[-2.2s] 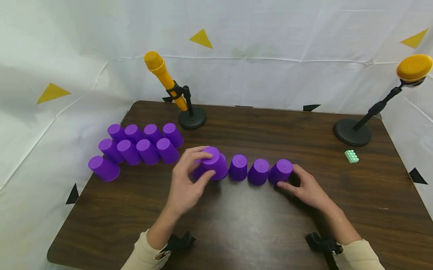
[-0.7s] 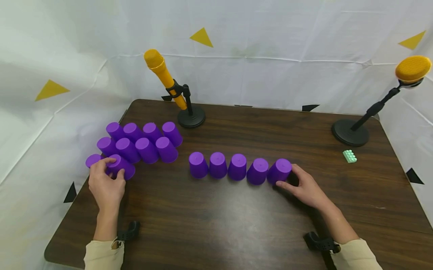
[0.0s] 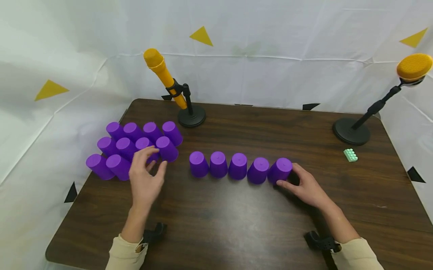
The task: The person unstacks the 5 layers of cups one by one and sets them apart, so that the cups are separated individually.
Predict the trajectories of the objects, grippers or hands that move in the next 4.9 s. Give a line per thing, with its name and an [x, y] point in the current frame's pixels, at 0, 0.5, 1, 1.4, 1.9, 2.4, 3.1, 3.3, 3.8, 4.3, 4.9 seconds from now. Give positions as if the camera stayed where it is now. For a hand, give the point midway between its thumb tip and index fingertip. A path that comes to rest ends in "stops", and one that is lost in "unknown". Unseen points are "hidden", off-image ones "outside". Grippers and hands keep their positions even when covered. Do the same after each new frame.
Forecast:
purple plastic cup: [198, 164] [199, 164] [167, 166] [141, 166] stops
purple plastic cup: [219, 164] [219, 164] [219, 164] [219, 164] [219, 164] [219, 164] [219, 165] [219, 164] [197, 168] [166, 165] [162, 167]
left hand: [167, 156] [203, 163] [171, 165] [147, 163] [145, 165] [145, 158] [224, 161] [225, 162] [201, 166] [171, 163] [167, 164]

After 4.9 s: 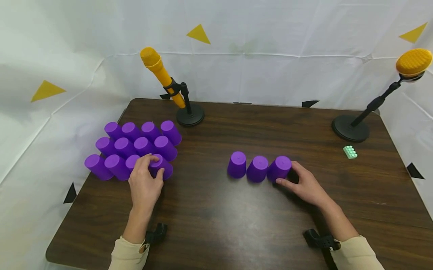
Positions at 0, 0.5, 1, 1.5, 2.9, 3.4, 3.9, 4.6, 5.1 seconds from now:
purple plastic cup: [237, 164] [237, 164] [237, 164] [237, 165] [185, 149] stops
purple plastic cup: [257, 169] [257, 169] [257, 169] [257, 169] [257, 169] [257, 169] [257, 169] [258, 168] [214, 165]
left hand: [165, 164] [166, 159] [224, 164] [242, 163] [190, 145] [193, 138] [251, 164] [262, 167] [217, 163]

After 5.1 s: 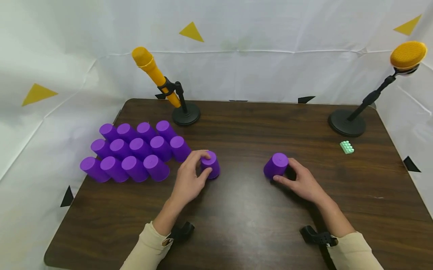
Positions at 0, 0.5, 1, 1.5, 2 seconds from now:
purple plastic cup: [210, 164] [177, 166] stops
purple plastic cup: [276, 166] [276, 166] [276, 166] [275, 165] [254, 162]
left hand: [213, 163] [182, 165] stops
right hand: [275, 168] [275, 168] [275, 168] [275, 168] [254, 164]

